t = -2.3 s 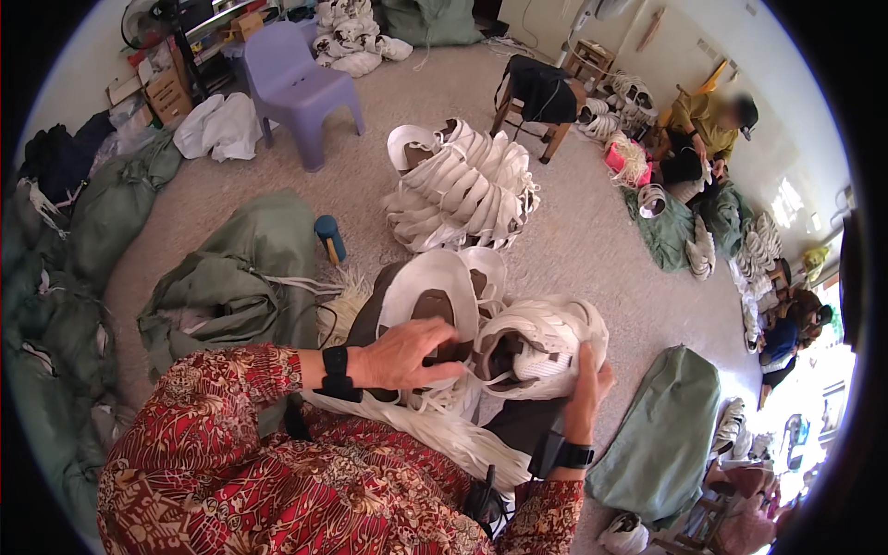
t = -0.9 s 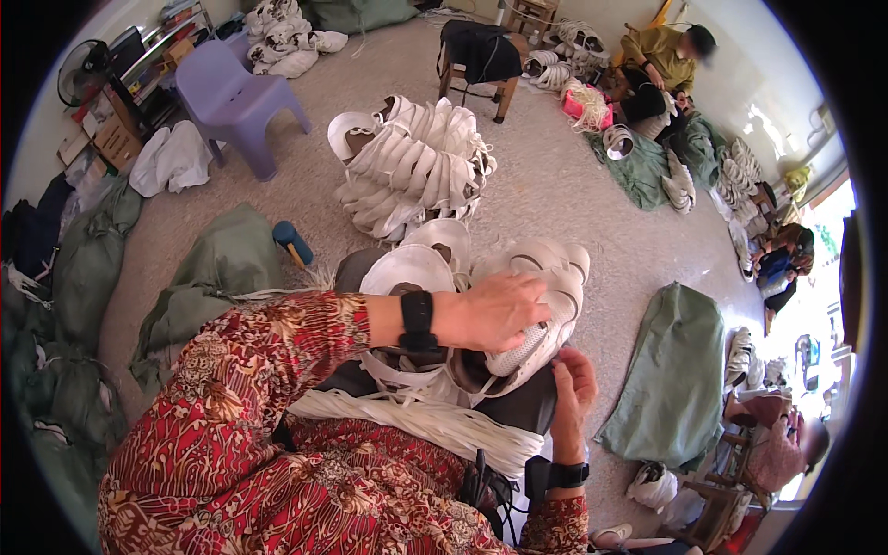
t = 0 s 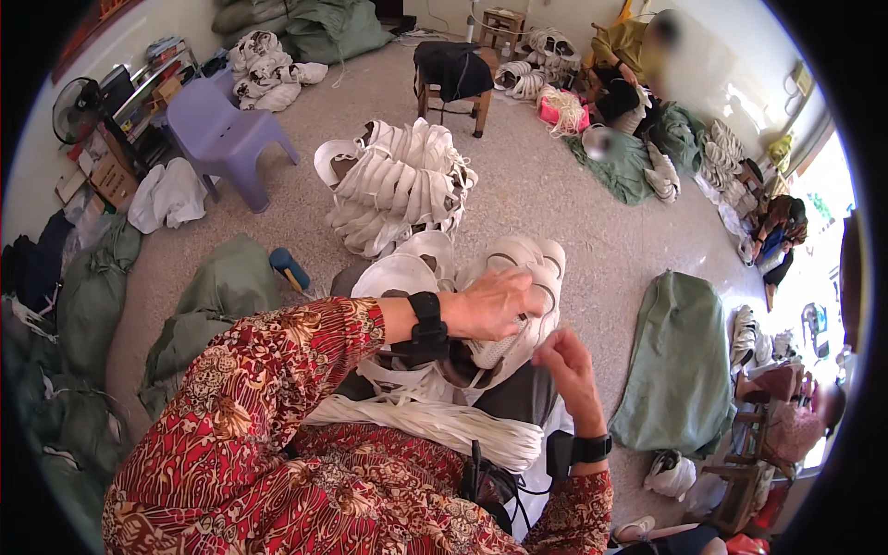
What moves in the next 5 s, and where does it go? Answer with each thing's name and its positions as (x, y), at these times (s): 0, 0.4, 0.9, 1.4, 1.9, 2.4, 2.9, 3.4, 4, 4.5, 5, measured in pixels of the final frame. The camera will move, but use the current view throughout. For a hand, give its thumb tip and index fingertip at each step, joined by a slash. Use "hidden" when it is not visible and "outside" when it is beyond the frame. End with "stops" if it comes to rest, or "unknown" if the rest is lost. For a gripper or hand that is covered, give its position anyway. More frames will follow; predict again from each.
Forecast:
white shoe upper: (511, 333) (504, 330) (489, 326) (493, 329) (494, 325) (490, 324) (490, 324) (504, 319) stops
flat white shoelace: hidden hidden hidden hidden hidden (479, 408) (495, 392) (520, 411) (521, 406) (522, 391) (521, 377)
left hand: (516, 329)/(533, 312) (498, 361)/(495, 358) (470, 422)/(476, 415) (420, 403)/(438, 376) (457, 340)/(473, 290) (478, 385)/(488, 345) (403, 363)/(389, 359) (488, 382)/(478, 359) (508, 365)/(514, 339) (509, 368)/(518, 340) (509, 370)/(516, 346)
right hand: (541, 350)/(541, 347) (546, 349)/(542, 339) (527, 300)/(549, 276) (544, 294)/(550, 282) (502, 408)/(501, 406) (494, 414)/(493, 418) (643, 412)/(630, 439) (570, 372)/(565, 359) (534, 353)/(527, 351) (535, 348)/(533, 350) (536, 346)/(539, 347)

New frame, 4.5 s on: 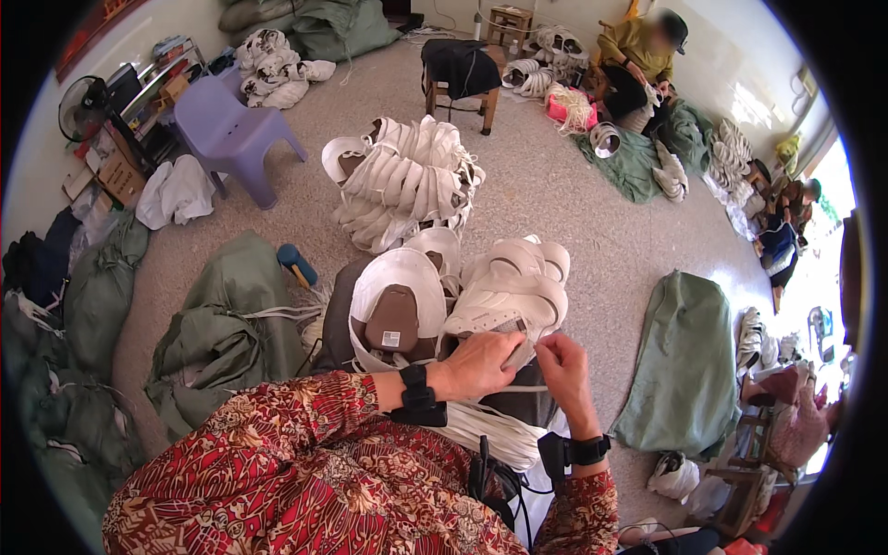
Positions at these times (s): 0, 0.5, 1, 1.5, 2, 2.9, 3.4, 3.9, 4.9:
flat white shoelace: (527, 388) (526, 374) (524, 374) (511, 379) (487, 307) (491, 302) (530, 337) stops
left hand: (514, 365)/(524, 338) (514, 367)/(522, 343) (514, 369)/(509, 358) (514, 345)/(512, 337) (410, 271)/(404, 265) (585, 360)/(581, 364) (453, 386)/(451, 399) (495, 364)/(492, 361) (526, 330)/(521, 321)
right hand: (541, 346)/(539, 348) (542, 344)/(545, 344) (536, 341)/(539, 345) (528, 344)/(537, 355) (530, 344)/(532, 340) (486, 394)/(470, 401) (629, 385)/(621, 380) (554, 397)/(552, 395) (533, 348)/(530, 343)

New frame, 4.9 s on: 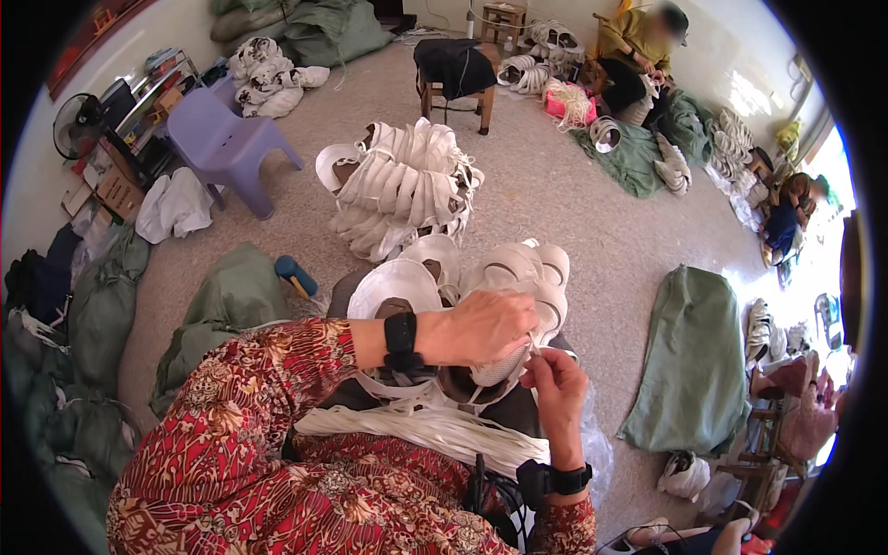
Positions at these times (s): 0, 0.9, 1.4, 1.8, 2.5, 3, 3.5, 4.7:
left hand: (526, 342)/(520, 332) (528, 312)/(526, 286) (527, 339)/(566, 312) (511, 347)/(535, 343) (512, 351)/(528, 342) (514, 351)/(529, 337) (518, 344)/(529, 334) (518, 330)/(531, 333)
right hand: (535, 358)/(531, 353) (507, 367)/(507, 360) (547, 356)/(534, 355) (547, 363)/(534, 361) (535, 367)/(526, 362) (539, 363)/(529, 360) (531, 355)/(526, 359) (525, 353)/(530, 350)

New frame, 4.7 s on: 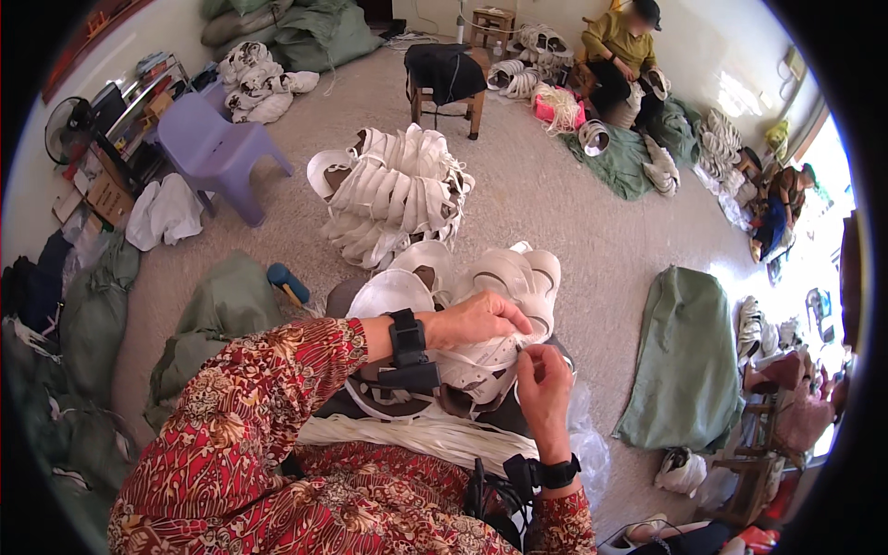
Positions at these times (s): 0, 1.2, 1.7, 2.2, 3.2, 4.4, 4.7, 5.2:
flat white shoelace: (519, 344) (522, 365) (544, 337) (533, 344) (532, 349) (556, 363) (557, 363) (515, 332)
left hand: (513, 333)/(526, 335) (569, 331)/(571, 336) (469, 306)/(471, 309) (517, 315)/(515, 318) (500, 329)/(496, 318) (487, 316)/(494, 314) (487, 317)/(490, 314) (484, 334)/(488, 322)
right hand: (520, 355)/(525, 353) (529, 331)/(533, 323) (661, 356)/(649, 349) (588, 396)/(588, 388) (488, 384)/(500, 394) (499, 331)/(508, 334) (496, 325)/(511, 331) (495, 403)/(504, 412)

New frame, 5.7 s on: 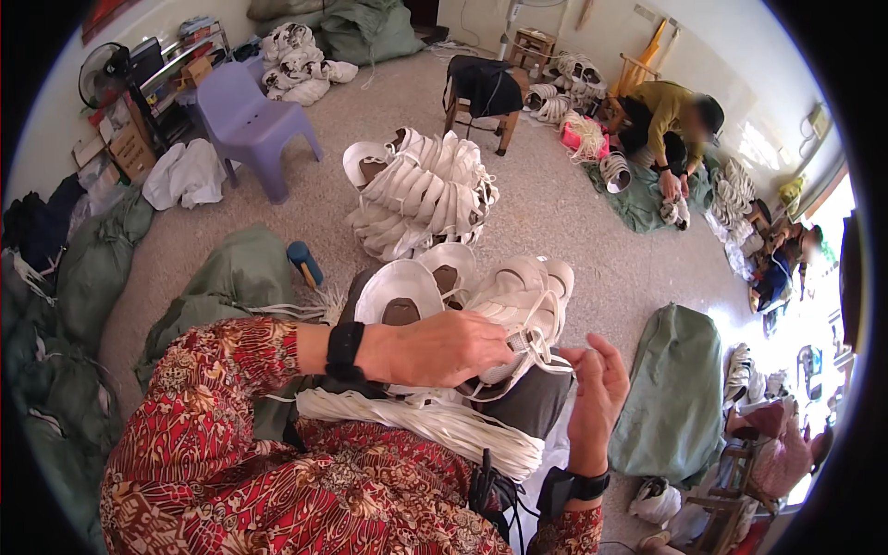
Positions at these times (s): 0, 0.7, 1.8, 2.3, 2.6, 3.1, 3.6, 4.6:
flat white shoelace: (538, 352) (521, 325) (531, 327) (533, 336) (450, 379) (531, 395) (514, 358) (525, 335)
left hand: (491, 369)/(503, 360) (506, 326)/(524, 308) (513, 331)/(510, 335) (502, 368)/(506, 307) (505, 350)/(501, 295) (502, 411)/(520, 382) (500, 405)/(490, 398) (504, 397)/(495, 386)
right hand: (595, 353)/(590, 343) (521, 341)/(525, 321) (516, 355)/(519, 346) (474, 352)/(470, 347) (325, 470)/(308, 446) (662, 385)/(656, 383) (537, 328)/(536, 319) (531, 373)/(536, 368)

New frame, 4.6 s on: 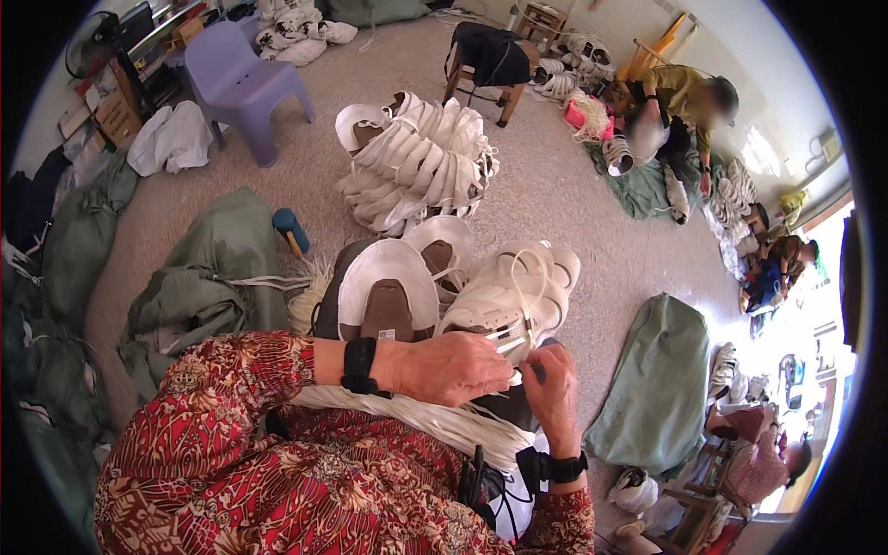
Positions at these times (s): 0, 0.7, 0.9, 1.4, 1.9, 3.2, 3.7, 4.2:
flat white shoelace: (524, 326) (523, 330) (525, 328) (510, 338) (464, 360) (453, 373) (444, 382) (491, 412)
left hand: (500, 394)/(492, 381) (497, 401)/(493, 388) (499, 401)/(491, 388) (455, 383)/(447, 386) (367, 413)/(362, 422) (348, 417)/(342, 445) (356, 445)/(344, 471) (409, 547)/outside
right hand: (527, 364)/(532, 359) (550, 351)/(552, 349) (545, 360)/(548, 358) (532, 374)/(539, 372) (527, 368)/(528, 361) (559, 265)/(558, 280) (536, 256)/(545, 265) (565, 355)/(567, 343)

